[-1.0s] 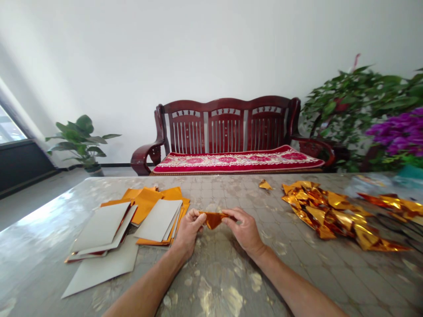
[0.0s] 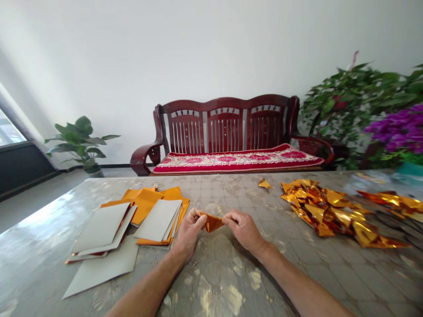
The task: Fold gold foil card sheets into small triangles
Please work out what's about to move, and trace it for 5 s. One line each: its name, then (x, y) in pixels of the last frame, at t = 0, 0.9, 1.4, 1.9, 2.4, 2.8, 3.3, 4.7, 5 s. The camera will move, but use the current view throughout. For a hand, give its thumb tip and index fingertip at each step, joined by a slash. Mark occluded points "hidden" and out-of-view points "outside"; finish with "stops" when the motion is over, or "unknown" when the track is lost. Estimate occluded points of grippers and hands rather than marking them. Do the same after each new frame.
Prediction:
folded gold foil sheet: (213, 223) (213, 225) (212, 220) (213, 221) (217, 234) stops
left hand: (208, 215)/(204, 220) (208, 214)/(204, 221) (203, 210)/(200, 218) (213, 228)/(219, 224) (215, 231)/(218, 233) (214, 227)/(219, 227) (216, 228)/(221, 226) (212, 222)/(216, 226) (216, 225)/(217, 229)
right hand: (224, 217)/(224, 224) (220, 220)/(215, 222) (221, 220)/(216, 215) (222, 220)/(217, 221) (224, 222)/(216, 223) (225, 222)/(217, 222) (227, 220)/(220, 222) (223, 221)/(220, 224) (221, 222)/(221, 227)

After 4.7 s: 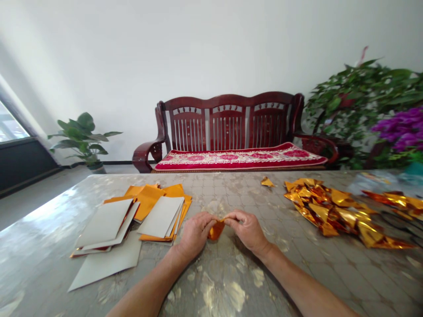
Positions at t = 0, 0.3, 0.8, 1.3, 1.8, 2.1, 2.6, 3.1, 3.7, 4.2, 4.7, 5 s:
folded gold foil sheet: (217, 228) (218, 230) (218, 231) (217, 231) (219, 232) (218, 233) (217, 230) (216, 232) (221, 216) (219, 228) (222, 221) (220, 218)
left hand: (215, 220)/(219, 224) (219, 223)/(219, 227) (220, 220)/(221, 229) (219, 220)/(218, 231) (218, 222)/(218, 231) (218, 222)/(219, 229) (216, 220)/(218, 225) (216, 215)/(215, 230) (218, 221)/(222, 220) (220, 217)/(216, 214) (221, 223)/(214, 219) (224, 227)/(216, 218)
right hand: (226, 219)/(223, 221) (224, 219)/(224, 225) (224, 215)/(221, 221) (223, 217)/(219, 220) (222, 219)/(222, 223) (223, 219)/(222, 222) (221, 220)/(221, 219) (223, 219)/(221, 218) (227, 217)/(226, 221) (224, 219)/(221, 211) (228, 214)/(226, 211) (222, 219)/(222, 219)

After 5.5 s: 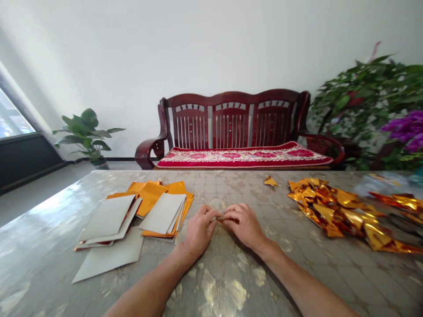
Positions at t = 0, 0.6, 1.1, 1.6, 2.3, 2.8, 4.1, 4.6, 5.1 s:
left hand: (214, 221)/(221, 218) (215, 220)/(218, 221) (216, 218)/(218, 220) (215, 218)/(217, 221) (218, 218)/(219, 217) (223, 217)/(219, 217) (222, 214)/(219, 219) (223, 219)/(219, 219) (223, 214)/(218, 217)

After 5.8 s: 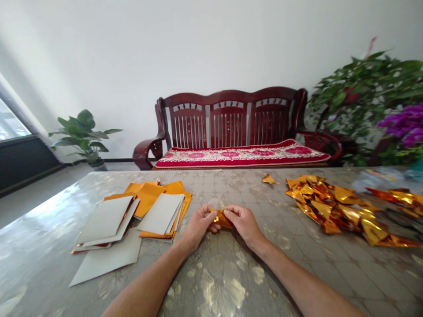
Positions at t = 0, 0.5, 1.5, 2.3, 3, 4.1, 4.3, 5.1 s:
left hand: (221, 211)/(216, 215) (220, 212)/(217, 214) (211, 227)/(218, 230) (214, 224)/(214, 230) (214, 224)/(213, 227) (217, 233)/(218, 232) (216, 229)/(217, 231) (218, 223)/(212, 221)
right hand: (224, 211)/(221, 213) (223, 213)/(223, 216) (222, 224)/(222, 229) (224, 223)/(223, 226) (229, 218)/(226, 218) (230, 220)/(229, 224) (229, 221)/(229, 227) (229, 222)/(227, 215)

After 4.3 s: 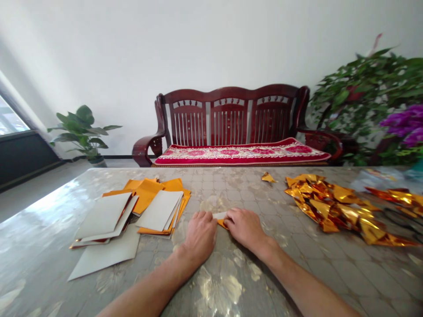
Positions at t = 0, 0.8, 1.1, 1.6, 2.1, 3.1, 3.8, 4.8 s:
folded gold foil sheet: (221, 220) (225, 225) (225, 224) (225, 225) (227, 222) (233, 224) (230, 223) (230, 221)
left hand: (214, 226)/(215, 228) (217, 220)/(210, 218) (216, 220)/(216, 223) (216, 227)/(217, 230) (221, 224)/(217, 227) (222, 223)/(220, 219) (222, 221)/(221, 221) (223, 223)/(222, 222)
right hand: (228, 219)/(228, 224) (228, 219)/(225, 212) (228, 219)/(226, 218) (227, 219)/(227, 223) (228, 227)/(228, 221) (250, 219)/(236, 212) (239, 219)/(233, 221) (235, 217)/(231, 210)

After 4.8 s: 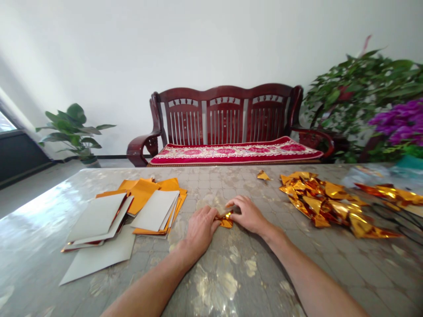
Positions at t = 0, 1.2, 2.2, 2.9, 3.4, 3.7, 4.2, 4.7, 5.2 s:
folded gold foil sheet: (225, 219) (224, 220) (222, 218) (221, 215) (219, 212) (219, 213) (219, 218) (217, 222) (217, 221)
left hand: (219, 221)/(218, 220) (215, 218)/(213, 216) (216, 219)/(220, 218) (212, 213)/(212, 221) (211, 211)/(213, 222) (214, 212)/(216, 208) (214, 210)/(216, 217) (214, 211)/(218, 210) (213, 209)/(216, 208)
right hand: (230, 215)/(227, 208) (231, 217)/(228, 218) (223, 213)/(216, 218) (225, 209)/(221, 208) (224, 204)/(224, 211) (223, 205)/(224, 214) (219, 209)/(223, 215) (219, 209)/(220, 210) (220, 211)/(219, 207)

